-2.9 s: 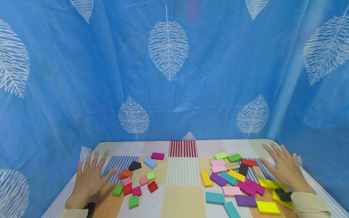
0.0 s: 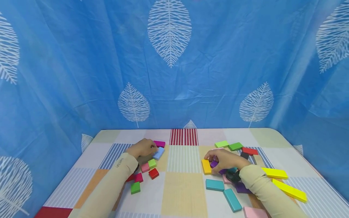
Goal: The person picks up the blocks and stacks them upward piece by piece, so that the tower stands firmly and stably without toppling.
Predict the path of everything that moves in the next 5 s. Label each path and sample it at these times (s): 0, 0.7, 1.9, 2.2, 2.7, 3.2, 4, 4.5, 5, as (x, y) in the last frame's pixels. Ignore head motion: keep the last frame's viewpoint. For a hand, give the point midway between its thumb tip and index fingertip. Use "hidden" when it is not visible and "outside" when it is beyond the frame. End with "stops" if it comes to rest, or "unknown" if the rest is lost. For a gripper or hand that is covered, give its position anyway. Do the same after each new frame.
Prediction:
light blue block: (159, 153) (164, 154) (169, 179) stops
orange-yellow block: (207, 167) (205, 165) (182, 179) stops
magenta block: (160, 144) (160, 144) (160, 144) (160, 144) (160, 144) (160, 144) (160, 143) (164, 147) (166, 148)
left hand: (157, 152) (166, 157) (169, 182) (169, 183) (169, 183) (168, 165) (159, 144) (163, 144) (166, 151)
right hand: (210, 168) (207, 168) (185, 183) (181, 183) (180, 183) (192, 175) (213, 186) (207, 179) (213, 184)

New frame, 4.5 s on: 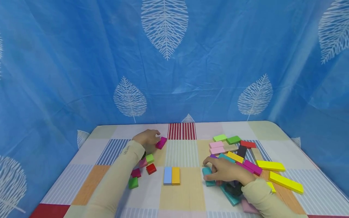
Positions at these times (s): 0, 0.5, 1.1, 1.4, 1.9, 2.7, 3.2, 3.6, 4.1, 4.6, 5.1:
magenta block: (161, 143) (164, 144) (182, 155) (186, 169) (185, 174) stops
teal block: (208, 176) (208, 177) (205, 175) (202, 176) (197, 175) (192, 175) stops
purple block: (213, 157) (213, 157) (213, 157) (213, 157) (213, 157) (213, 157) (213, 157) (214, 158) (214, 159) (207, 161) (197, 160)
left hand: (160, 139) (163, 146) (182, 159) (185, 172) (184, 177) (182, 178) (183, 178) (184, 174) (169, 166) (167, 175) (167, 177)
right hand: (205, 174) (211, 179) (207, 177) (203, 177) (199, 176) (194, 176) (194, 176) (202, 172) (218, 163) (211, 165) (205, 163)

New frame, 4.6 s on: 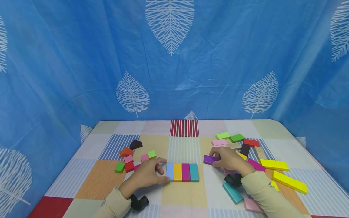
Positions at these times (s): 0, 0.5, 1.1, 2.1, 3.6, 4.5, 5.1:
purple block: (210, 160) (201, 158) (188, 157) (178, 159) stops
pink block: (228, 172) hidden hidden hidden hidden (231, 170) (213, 165)
right hand: (213, 163) (207, 161) (196, 159) (185, 160) (196, 155) (232, 171) (217, 167)

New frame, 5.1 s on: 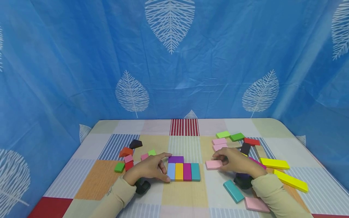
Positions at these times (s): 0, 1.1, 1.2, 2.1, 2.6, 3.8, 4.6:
pink block: (214, 165) (197, 156) (195, 157) (191, 159) stops
teal block: (234, 191) (234, 191) (234, 191) (234, 191) (234, 191) (227, 199) (201, 190)
right hand: (218, 166) (205, 158) (204, 159) (197, 161) (199, 160) (227, 194) (212, 192)

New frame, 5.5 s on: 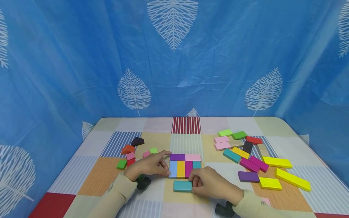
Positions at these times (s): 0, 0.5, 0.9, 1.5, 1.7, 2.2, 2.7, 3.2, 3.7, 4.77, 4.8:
teal block: (183, 187) (176, 184) (174, 183) (175, 181) stops
teal block: (232, 156) (232, 156) (232, 156) (232, 156) (232, 156) (232, 156) (232, 156) (231, 156) (229, 159) (215, 180) (214, 181)
right hand: (191, 188) (184, 188) (178, 188) (182, 186) (183, 187) (189, 176) (216, 158) (232, 154) (231, 160) (220, 180) (220, 181)

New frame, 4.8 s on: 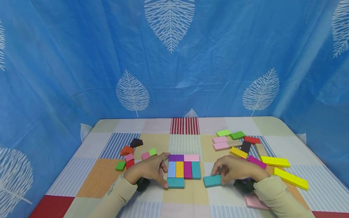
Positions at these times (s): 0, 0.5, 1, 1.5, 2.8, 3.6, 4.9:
teal block: (213, 180) (200, 185) (193, 183) stops
pink block: (221, 146) (221, 146) (221, 146) (221, 146) (220, 146) (214, 154) (195, 161)
right hand: (218, 181) (207, 187) (202, 186) (199, 185) (224, 148) (216, 156) (197, 162)

